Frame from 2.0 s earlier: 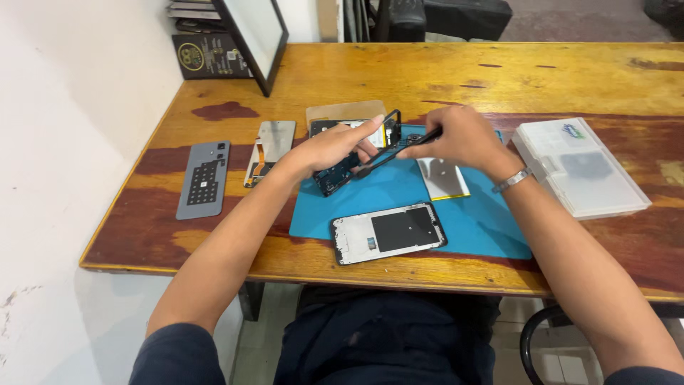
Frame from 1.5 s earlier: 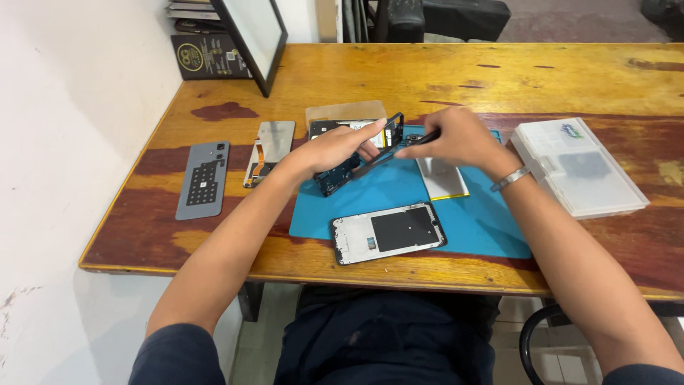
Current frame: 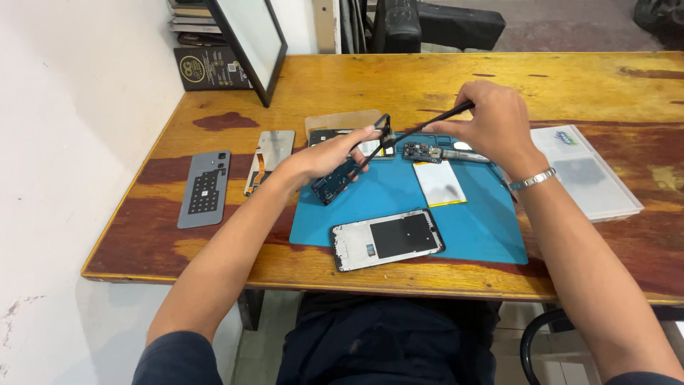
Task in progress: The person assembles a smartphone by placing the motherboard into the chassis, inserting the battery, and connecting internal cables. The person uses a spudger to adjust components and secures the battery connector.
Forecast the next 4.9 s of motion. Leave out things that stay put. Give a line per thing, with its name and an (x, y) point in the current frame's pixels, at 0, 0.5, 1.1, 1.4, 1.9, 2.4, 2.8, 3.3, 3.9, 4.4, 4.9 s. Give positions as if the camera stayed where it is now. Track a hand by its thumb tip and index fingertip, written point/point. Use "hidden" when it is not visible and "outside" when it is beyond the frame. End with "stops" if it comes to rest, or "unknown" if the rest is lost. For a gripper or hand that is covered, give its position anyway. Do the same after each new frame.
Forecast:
black plastic phone frame: (352, 160) (347, 159) (335, 179) (334, 176) (336, 172) (367, 147) (367, 134) (333, 115) (324, 109) (350, 136) (345, 136)
small black cleaning brush: (427, 123) (430, 132) (415, 148) (414, 129) (415, 132) (399, 113) (363, 122) (371, 156) (381, 167) (400, 167) (396, 171)
left hand: (370, 128)/(376, 133) (361, 122)/(380, 138) (360, 136)/(378, 158) (362, 137)/(384, 163) (358, 129)/(386, 164) (332, 100)/(374, 102) (325, 104)/(358, 77) (282, 89)/(323, 65) (271, 81)/(332, 62) (312, 95)/(375, 106) (306, 93)/(376, 119)
right hand: (432, 131)/(465, 112) (435, 141)/(462, 144) (419, 152)/(454, 157) (419, 137)/(446, 141) (421, 140)/(449, 144) (408, 117)/(432, 149) (377, 139)/(396, 177) (383, 164)/(428, 180) (394, 173)/(436, 187) (410, 171)/(434, 171) (402, 173)/(437, 172)

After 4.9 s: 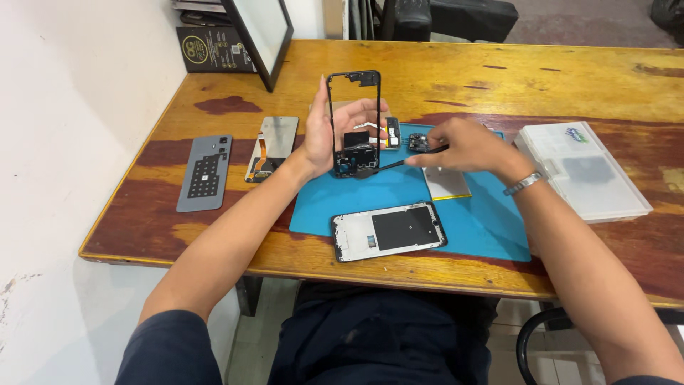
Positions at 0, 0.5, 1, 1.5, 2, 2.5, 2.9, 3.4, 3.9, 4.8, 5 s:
black plastic phone frame: (355, 124) (356, 123) (355, 123) (355, 125) (356, 126) (357, 126) (361, 125) (362, 127) (389, 130) (385, 134) (382, 129)
small black cleaning brush: (404, 163) (405, 163) (405, 162) (404, 163) (399, 165) (391, 170) (380, 173) (430, 139) (427, 145) (419, 132) (417, 137)
left hand: (318, 78)/(387, 109) (320, 78)/(388, 111) (319, 78)/(387, 109) (319, 78)/(386, 109) (321, 80)/(387, 113) (323, 81)/(390, 113) (328, 78)/(393, 115) (333, 80)/(388, 113) (402, 137)/(404, 123) (390, 129)/(395, 146) (385, 118)/(394, 143)
right hand: (410, 165)/(446, 166) (414, 165)/(451, 171) (414, 165)/(445, 168) (414, 165)/(442, 166) (409, 169)/(437, 170) (399, 174)/(432, 177) (389, 182)/(424, 182) (435, 149)/(471, 140) (430, 155)/(456, 141) (423, 142)/(458, 128) (420, 142)/(454, 134)

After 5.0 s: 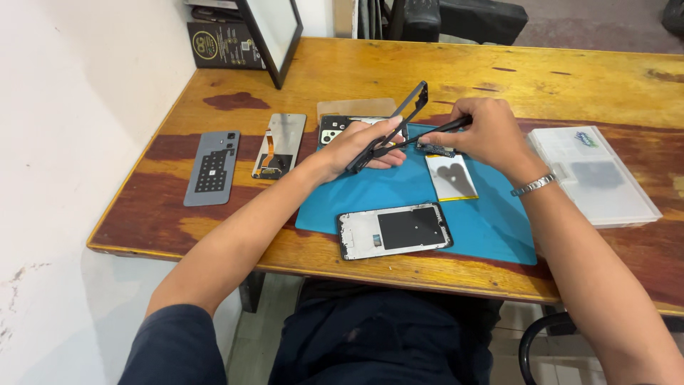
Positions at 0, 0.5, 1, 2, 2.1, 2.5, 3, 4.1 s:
black plastic phone frame: (389, 128) (395, 133) (391, 130) (387, 130) (386, 132) (387, 127) (378, 130) (404, 129)
small black cleaning brush: (423, 137) (400, 152) (400, 154) (419, 137) (413, 139) (466, 97) (462, 114) hidden
left hand: (393, 117)/(400, 142) (398, 125)/(406, 143) (395, 119)/(405, 141) (391, 115)/(401, 141) (392, 117)/(401, 140) (391, 115)/(397, 138) (382, 110)/(381, 119) (394, 121)/(393, 100)
right hand: (427, 142)/(461, 135) (409, 159)/(432, 140) (405, 164)/(431, 142) (421, 146)/(450, 129) (416, 148)/(446, 134) (469, 107)/(504, 105) (466, 119)/(501, 117) (451, 118)/(441, 85)

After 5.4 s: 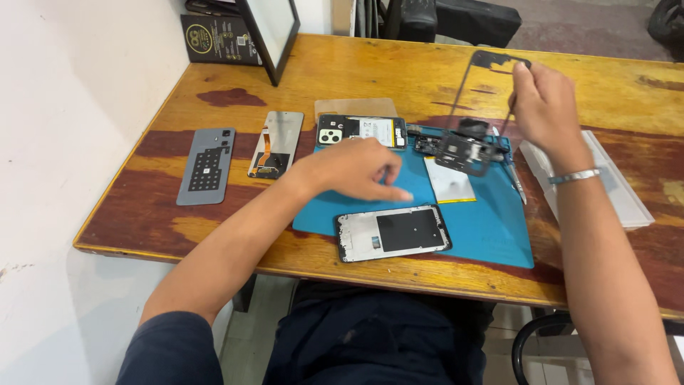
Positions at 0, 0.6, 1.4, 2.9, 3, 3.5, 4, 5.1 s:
black plastic phone frame: (483, 113) (493, 200) (491, 207) stops
small black cleaning brush: (442, 133) (442, 133) (461, 131) (451, 134) (457, 124) (447, 116) (428, 162) (421, 134)
white phone battery with yellow edges: (450, 182) (450, 182) (450, 182) (446, 160) (442, 155) (413, 153) (400, 147) (378, 144)
silver and black phone chassis: (392, 233) (392, 233) (395, 241) (381, 207) (381, 207) (386, 204) stops
left hand: (405, 203)/(379, 185) (357, 161)/(349, 111) (390, 258)/(381, 205) (375, 183)/(370, 178) (375, 187)/(368, 179) (406, 134)/(410, 143) (387, 114)/(400, 128) (364, 101)/(398, 119)
right hand: (520, 65)/(515, 95) (484, 162)/(507, 163) (460, 138)/(465, 132) (446, 141)/(452, 143) (443, 129)/(448, 132) (435, 117)/(432, 121) (419, 159)/(449, 172) (414, 128)/(429, 143)

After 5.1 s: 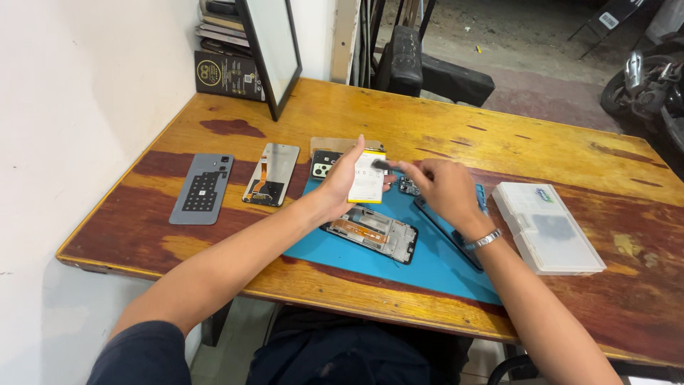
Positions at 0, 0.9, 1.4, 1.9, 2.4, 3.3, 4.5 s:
small black cleaning brush: (408, 171) (408, 179) (418, 169) (410, 175) (416, 173) (412, 174) (406, 204)
left hand: (358, 137)/(387, 156) (333, 127)/(368, 138) (354, 140)/(391, 155) (355, 144)/(385, 157) (356, 138)/(396, 163) (373, 144)/(379, 152) (343, 129)/(395, 160)
right hand: (401, 165)/(414, 180) (399, 177)/(419, 193) (410, 166)/(428, 182) (401, 172)/(423, 191) (404, 170)/(434, 195) (409, 171)/(423, 187) (398, 216)/(440, 213)

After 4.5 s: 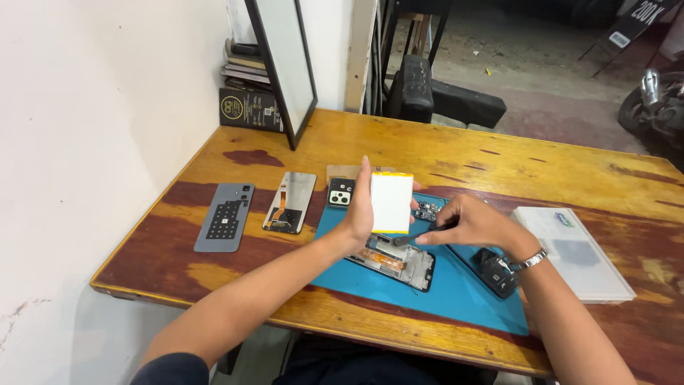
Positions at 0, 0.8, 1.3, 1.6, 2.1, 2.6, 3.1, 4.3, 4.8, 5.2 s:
small black cleaning brush: (429, 231) (421, 193) (412, 196) (430, 179) (428, 192) (419, 210) (411, 212) (431, 198) (422, 202) (400, 213)
white phone battery with yellow edges: (391, 203) (388, 199) (384, 194) (384, 194) (381, 203) (378, 211) stops
left hand: (365, 160)/(416, 188) (363, 153)/(412, 184) (357, 153)/(408, 178) (355, 155)/(407, 178) (358, 163)/(403, 190) (358, 169)/(402, 199) stops
right hand: (421, 243)/(463, 239) (418, 193)/(445, 208) (408, 202)/(446, 214) (422, 179)/(445, 182) (423, 190)/(441, 199) (413, 211)/(436, 221) (407, 215)/(432, 225) (424, 199)/(448, 212) (415, 202)/(443, 213) (396, 214)/(421, 227)

